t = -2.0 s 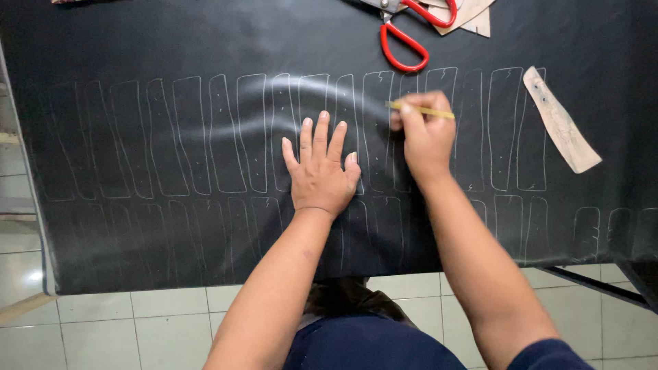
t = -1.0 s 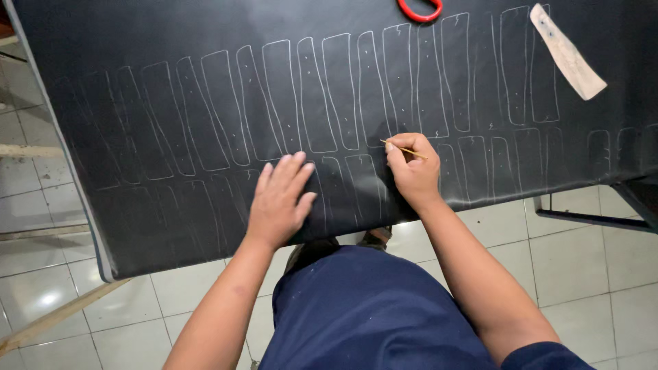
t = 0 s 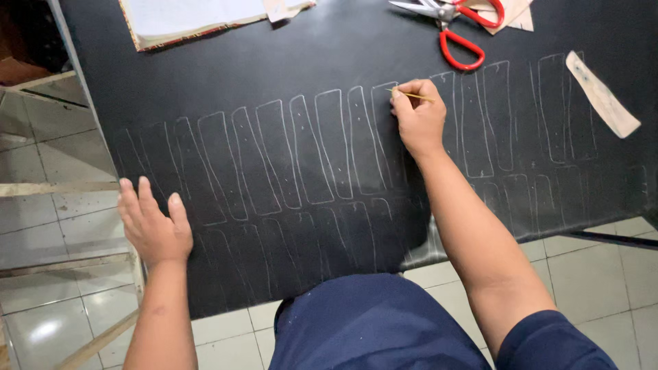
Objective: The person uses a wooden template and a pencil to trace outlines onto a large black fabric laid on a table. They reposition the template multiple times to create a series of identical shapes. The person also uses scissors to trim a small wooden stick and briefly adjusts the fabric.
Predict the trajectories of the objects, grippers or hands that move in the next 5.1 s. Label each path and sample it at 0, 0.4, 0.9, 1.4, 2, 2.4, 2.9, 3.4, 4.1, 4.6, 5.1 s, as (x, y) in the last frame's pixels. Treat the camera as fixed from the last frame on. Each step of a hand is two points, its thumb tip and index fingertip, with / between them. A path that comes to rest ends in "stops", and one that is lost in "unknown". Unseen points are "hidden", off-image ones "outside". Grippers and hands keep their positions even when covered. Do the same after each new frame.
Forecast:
thin yellow pencil: (412, 96) (405, 97) (393, 197) (394, 209) (345, 115) (339, 113) (341, 202) (337, 211) (273, 117) (275, 149) (273, 216)
left hand: (176, 195)/(140, 176) (173, 195)/(138, 176) (175, 198)/(150, 176) (283, 232)/(270, 206) (283, 235)/(267, 207) (282, 235)/(265, 206) (285, 235)/(270, 207) (285, 235)/(270, 206) (281, 236)/(264, 203) (271, 236)/(261, 233) (267, 236)/(258, 232)
right hand: (393, 83)/(397, 82) (389, 87)/(392, 86) (380, 195)/(381, 191) (383, 204)/(383, 201) (324, 104)/(328, 103) (318, 101)/(323, 101) (329, 204)/(328, 200) (327, 212)/(326, 208) (252, 113)/(256, 110) (264, 152)/(265, 151) (265, 217)/(264, 215)

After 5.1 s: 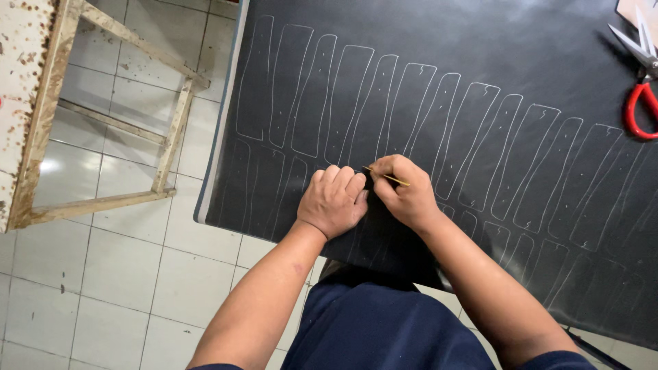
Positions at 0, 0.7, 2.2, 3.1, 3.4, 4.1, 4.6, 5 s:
thin yellow pencil: (388, 177) (383, 55) (324, 132) (315, 29) (264, 124) (272, 117) (459, 141) (612, 247)
left hand: (365, 193)/(360, 185) (364, 194)/(366, 166) (358, 196)/(356, 176) (360, 191)/(360, 164) (355, 191)/(354, 170) (356, 191)/(355, 166) (372, 196)/(374, 167) (387, 204)/(389, 177)
right hand: (378, 174)/(380, 171) (366, 47)/(368, 45) (319, 137)/(313, 135) (302, 27)/(304, 25) (260, 132)/(256, 127) (263, 122)/(262, 119) (454, 132)/(446, 138) (601, 244)/(594, 222)

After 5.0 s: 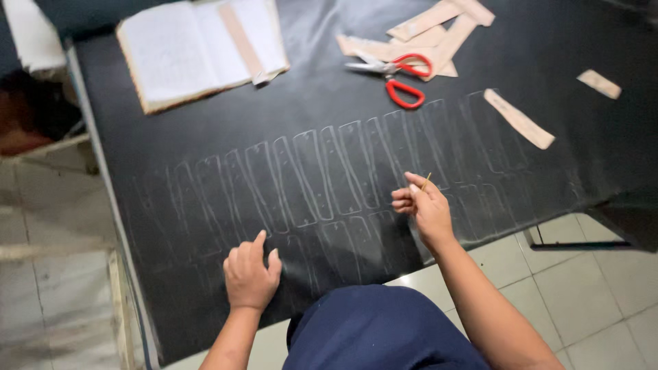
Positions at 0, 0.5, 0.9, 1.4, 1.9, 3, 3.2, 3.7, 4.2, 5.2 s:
thin yellow pencil: (423, 185) (515, 201) (590, 188) (589, 194) (602, 153) outside outside outside outside hidden
long tapered wooden template: (518, 119) (518, 119) (518, 119) (518, 119) (521, 121) outside outside (610, 106) (610, 94) (610, 94)
large black fabric: (393, 125) (393, 125) (393, 125) (393, 125) (393, 125) (393, 125) (393, 125) (393, 125) (393, 125) (445, 146)
left hand: (275, 252)/(262, 233) (369, 245)/(358, 220) (450, 216)/(427, 196) (457, 212)/(435, 192) (451, 205)/(430, 186) (560, 189)/(539, 171) (562, 192)/(546, 170) (566, 191)/(549, 171) (567, 191)/(550, 171) (628, 207)/(631, 195)
right hand: (415, 187)/(405, 177) (504, 200)/(509, 187) (571, 201)/(593, 167) (578, 199)/(595, 165) (596, 158)/(602, 138) outside outside (639, 126)/(628, 122) outside outside

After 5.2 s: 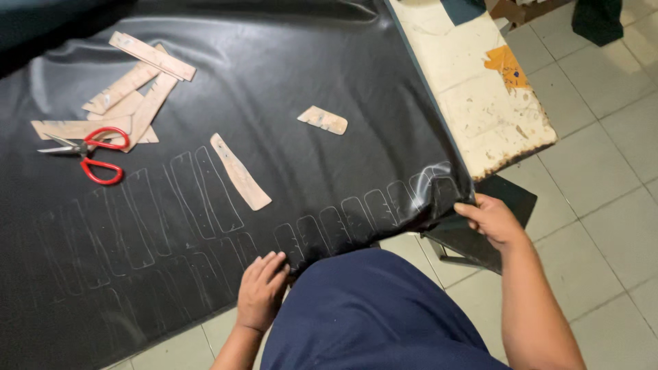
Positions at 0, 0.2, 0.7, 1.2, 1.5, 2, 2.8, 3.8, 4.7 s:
thin yellow pencil: hidden hidden hidden (471, 138) (467, 166) (470, 142) hidden (376, 198) (311, 262)
large black fabric: (175, 211) (180, 206) (189, 188) (197, 182) (194, 180) (196, 179) (192, 178) (167, 198) (166, 202)
left hand: (285, 279)/(287, 265) (281, 275)/(280, 269) (214, 198)/(208, 202) (217, 195)/(211, 201) (217, 195)/(210, 200) (217, 193)/(210, 200) (214, 185)/(206, 192) (215, 184)/(203, 189) (209, 190)/(196, 195)
right hand: (453, 205)/(453, 205) (452, 188)/(451, 186) (390, 62)/(395, 45) (448, 138)/(450, 134) (444, 171)/(461, 159) (446, 146)/(458, 137) (438, 142)/(438, 135) (375, 203)/(368, 188) (321, 267)/(299, 257)

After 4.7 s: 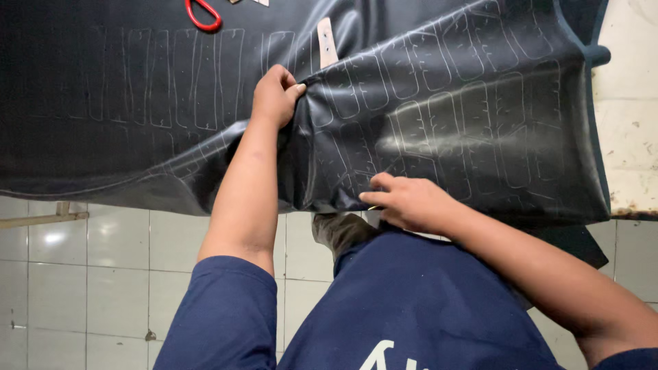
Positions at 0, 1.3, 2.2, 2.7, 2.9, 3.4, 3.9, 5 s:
thin yellow pencil: (375, 208) (351, 172) (451, 134) (508, 89) (492, 83) (433, 106) (373, 130) (587, 200)
large black fabric: (247, 77) (235, 64) (255, 57) (249, 56) (246, 55) (231, 59) (225, 63) (260, 65)
left hand: (308, 82)/(294, 81) (301, 81)/(288, 82) (307, 83)/(295, 84) (307, 82)/(293, 82) (305, 82)/(293, 82) (300, 82)/(288, 82) (298, 82)/(285, 82) (342, 196)/(339, 170)
right hand: (383, 218)/(365, 196) (349, 189)/(340, 162) (439, 139)/(459, 113) (488, 90)/(521, 55) (473, 82)/(502, 49) (418, 106)/(432, 77) (366, 139)/(368, 104) (567, 193)/(587, 195)

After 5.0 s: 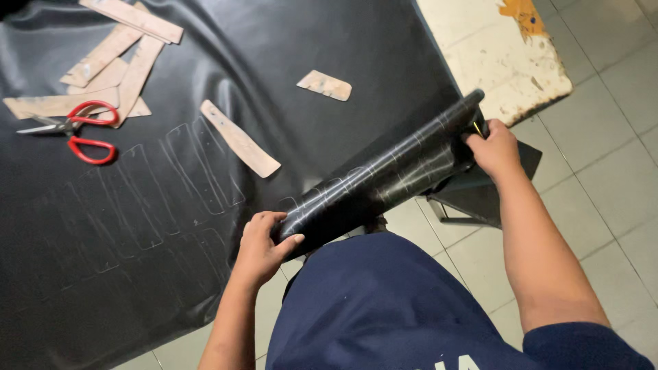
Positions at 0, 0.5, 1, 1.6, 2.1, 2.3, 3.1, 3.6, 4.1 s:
thin yellow pencil: (479, 129) (505, 165) (451, 161) (401, 183) (358, 199) (328, 216) (476, 124) (453, 133) (407, 164)
large black fabric: (164, 175) (174, 174) (172, 178) (163, 182) (149, 187) (150, 183) (154, 173) (164, 170) (158, 178)
left hand: (297, 237)/(283, 217) (303, 224)/(294, 210) (284, 242)/(263, 224) (243, 286)/(254, 282) (223, 279)/(238, 281) (223, 281)/(236, 289) (246, 239)/(219, 231) (256, 230)/(227, 225) (253, 235)/(223, 228)
right hand: (463, 133)/(478, 126) (487, 168)/(492, 167) (444, 167)/(447, 150) (395, 187)/(391, 171) (358, 210)/(347, 192) (329, 223)/(312, 207) (457, 128)/(481, 116) (437, 142)/(448, 125) (393, 178)/(399, 154)

